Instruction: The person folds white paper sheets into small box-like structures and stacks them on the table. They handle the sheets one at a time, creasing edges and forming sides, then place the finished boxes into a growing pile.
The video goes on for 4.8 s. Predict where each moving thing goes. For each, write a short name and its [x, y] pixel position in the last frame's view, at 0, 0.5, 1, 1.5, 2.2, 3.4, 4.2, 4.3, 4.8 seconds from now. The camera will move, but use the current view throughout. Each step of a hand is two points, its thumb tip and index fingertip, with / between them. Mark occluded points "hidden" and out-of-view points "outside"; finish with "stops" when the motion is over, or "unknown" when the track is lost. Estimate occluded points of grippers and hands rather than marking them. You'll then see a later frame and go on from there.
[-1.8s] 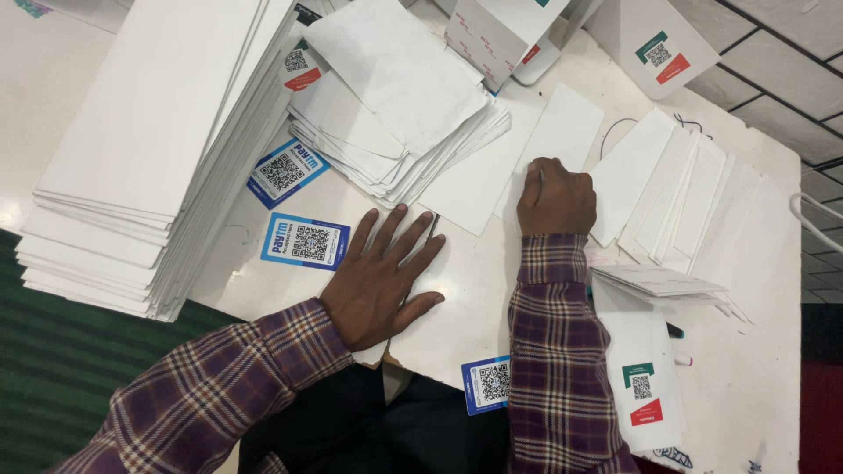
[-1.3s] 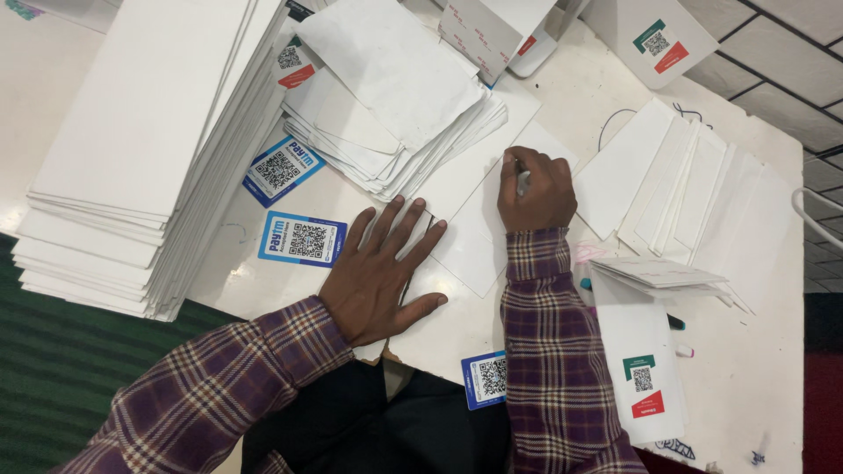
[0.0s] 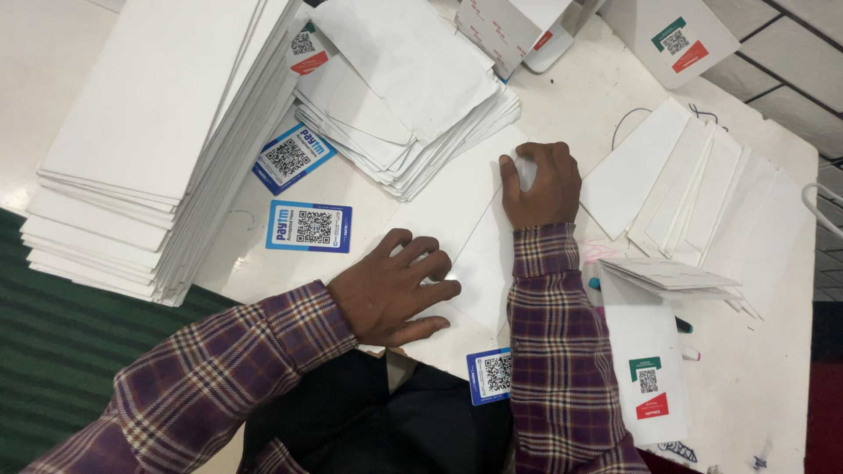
white rectangular sheet: [450, 204] [449, 207] [449, 207] [449, 207] [444, 232] [431, 262] [436, 270] [437, 269] [429, 270]
white rectangular sheet: [493, 246] [491, 249] [488, 252] [485, 257] [486, 279] [487, 307] [489, 294] [487, 292] [479, 304]
blue Paytm QR card: [497, 374] [497, 374] [485, 322] [331, 191] [338, 192] stops
left hand: [442, 328]/[451, 288] [459, 404]/[484, 326] [457, 333]/[457, 317] [349, 235]/[341, 212] [424, 324]/[438, 281] [444, 388]/[441, 362] [436, 392]/[451, 374] [435, 392]/[443, 368] [440, 381]/[455, 351]
right hand: [506, 162]/[521, 155] [505, 161]/[527, 146] [509, 162]/[524, 149] [511, 162]/[525, 148] [500, 162]/[520, 159] [489, 163]/[513, 201] [534, 139]/[552, 184] [538, 139]/[555, 181] [521, 141]/[524, 170]

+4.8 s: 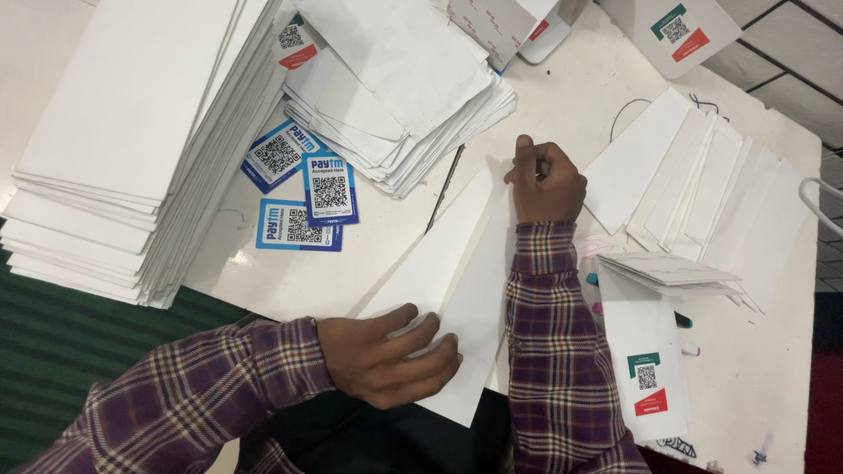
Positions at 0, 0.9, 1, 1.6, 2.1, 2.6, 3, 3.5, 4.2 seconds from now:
white rectangular sheet: [424, 270] [409, 272] [409, 273] [408, 267] [407, 267] [408, 266] [410, 265] [404, 273] [448, 179]
white rectangular sheet: [476, 303] [460, 305] [460, 304] [459, 300] [459, 299] [457, 298] [459, 298] [458, 299] [449, 224]
left hand: [436, 383]/[452, 352] [433, 385]/[408, 365] [433, 380]/[410, 361] [425, 357]/[418, 336] [424, 357]/[419, 332] [423, 344]/[425, 322] [422, 352]/[437, 323] [431, 359]/[437, 324] [361, 212]/[335, 148]
right hand: [517, 135]/[521, 165] [467, 155]/[484, 168] [468, 155]/[486, 168] [471, 154]/[491, 171] [472, 155]/[493, 177] [471, 158]/[492, 175] [470, 155]/[491, 172] [477, 154]/[484, 156] [609, 143]/[592, 156]

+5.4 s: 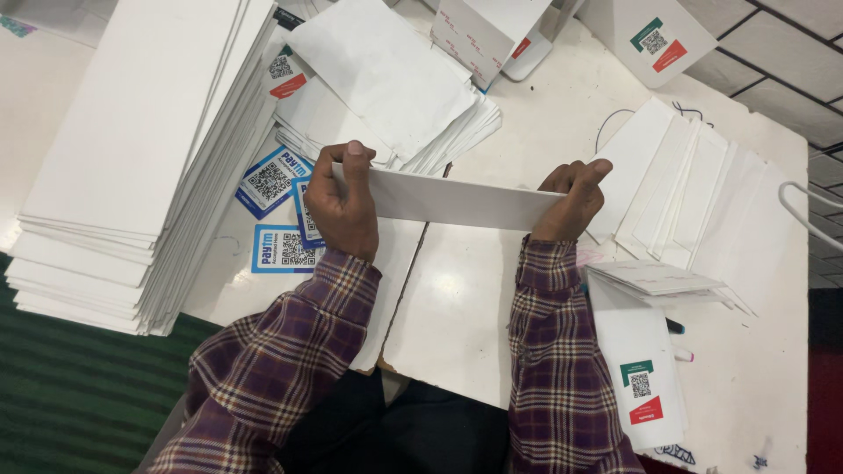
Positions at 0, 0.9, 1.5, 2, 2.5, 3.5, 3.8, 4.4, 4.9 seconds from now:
white rectangular sheet: [457, 199] [464, 196] [450, 194] [450, 219] [485, 170] [166, 36] [180, 74] [213, 112] [203, 141]
white rectangular sheet: [457, 203] [469, 167] [456, 149] [450, 183] [486, 152] outside outside [188, 42] [144, 64]
left hand: [354, 148]/[367, 161] [364, 144]/[378, 162] [351, 144]/[359, 158] [346, 143]/[361, 144] [429, 192]/[361, 129] [232, 101]/outside [244, 127]/[155, 0] [288, 46]/outside [280, 70]/outside
right hand: [609, 163]/[570, 199] [611, 159]/[571, 199] [560, 162]/[546, 170] [511, 225]/[528, 226] [570, 245]/[555, 247] [457, 249]/[459, 236] [452, 247]/[451, 237] [459, 235]/[454, 234] [454, 235]/[455, 231]

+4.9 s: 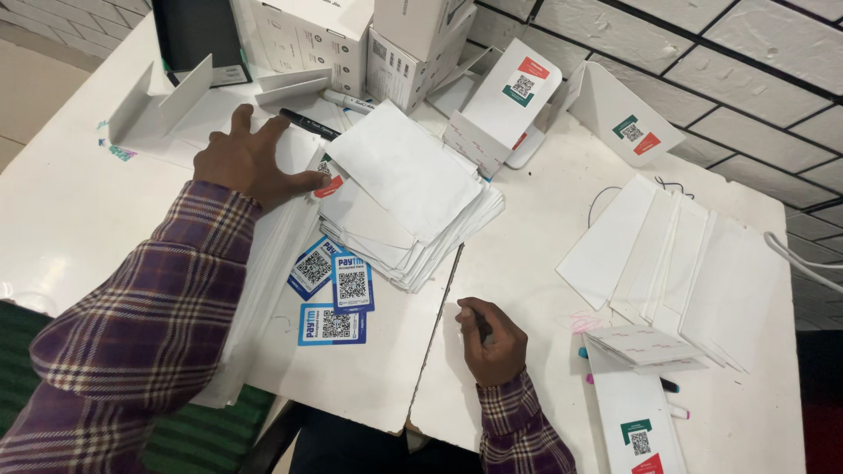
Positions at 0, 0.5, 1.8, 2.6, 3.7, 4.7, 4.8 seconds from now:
white rectangular sheet: [607, 241] [607, 241] [607, 241] [621, 240] [530, 271] [480, 264] [463, 256]
left hand: [323, 186]/[281, 121] [330, 182]/[298, 139] [406, 196]/[381, 146] [571, 299]/[587, 268] [505, 289]/[496, 245] [478, 271]/[480, 229] [456, 266]/[455, 212]
right hand: [464, 306]/[464, 301] [466, 302]/[465, 300] [467, 303]/[462, 301] [500, 304]/[498, 301] [533, 304]/[520, 298] [526, 303]/[516, 293] [509, 302]/[501, 291]

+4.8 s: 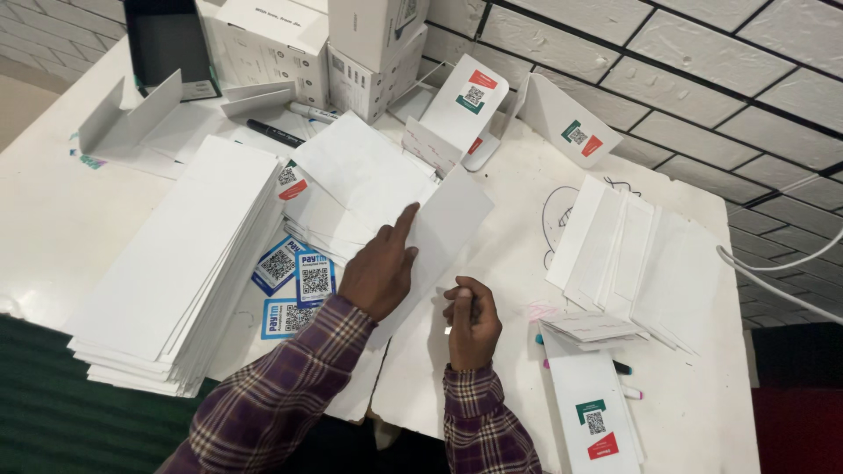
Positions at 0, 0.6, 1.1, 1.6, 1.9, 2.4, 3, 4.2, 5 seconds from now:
white rectangular sheet: [424, 250] [275, 231] [201, 232] [181, 241] stops
white rectangular sheet: [574, 233] [574, 233] [574, 233] [574, 233] [574, 233] [574, 233] [561, 235] [490, 268] [401, 301]
left hand: [411, 256]/[409, 207] [308, 252]/[239, 176] [230, 260]/[174, 189] [460, 288]/[469, 260] [540, 280]/[559, 244] [535, 295]/[548, 259] [531, 287]/[509, 258] [460, 329]/[436, 286] [352, 343]/[342, 323]
right hand: [464, 290]/[458, 281] [443, 292]/[439, 288] [438, 292]/[435, 287] [525, 306]/[514, 292] [547, 319]/[527, 305] [532, 306]/[510, 293] [531, 305]/[509, 295] [523, 305]/[502, 298] [437, 313]/[456, 282]

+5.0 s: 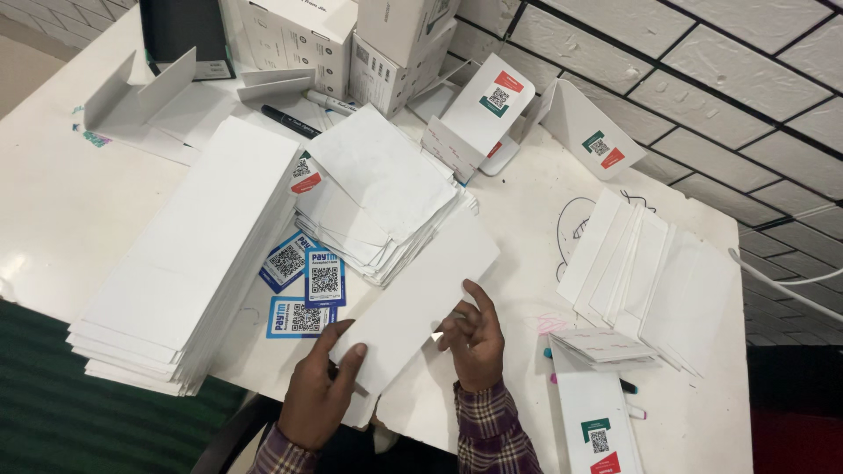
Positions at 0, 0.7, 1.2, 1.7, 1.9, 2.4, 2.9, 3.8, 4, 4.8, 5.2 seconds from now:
white rectangular sheet: [414, 303] [388, 288] [188, 221] [212, 214] [184, 225] stops
white rectangular sheet: [587, 246] [587, 246] [587, 246] [587, 246] [587, 246] [587, 246] [587, 246] [500, 260] [495, 261] [453, 284] [461, 285]
left hand: [363, 344]/[352, 321] [389, 363]/[345, 287] [218, 297]/[161, 244] [237, 319]/[173, 245] [243, 308]/[171, 233] [446, 358]/[442, 299] [439, 362]/[436, 311] [425, 419]/[416, 346] [425, 420]/[416, 343] [423, 411]/[413, 336] [426, 402]/[394, 326]
right hand: [449, 316]/[468, 285] [449, 319]/[451, 294] [441, 314]/[440, 295] [444, 313]/[437, 300] [442, 314]/[436, 301] [473, 308]/[470, 297] [507, 270]/[553, 263] [446, 290]/[510, 270] [443, 293]/[492, 269] [418, 348]/[471, 310] [422, 345]/[479, 307]

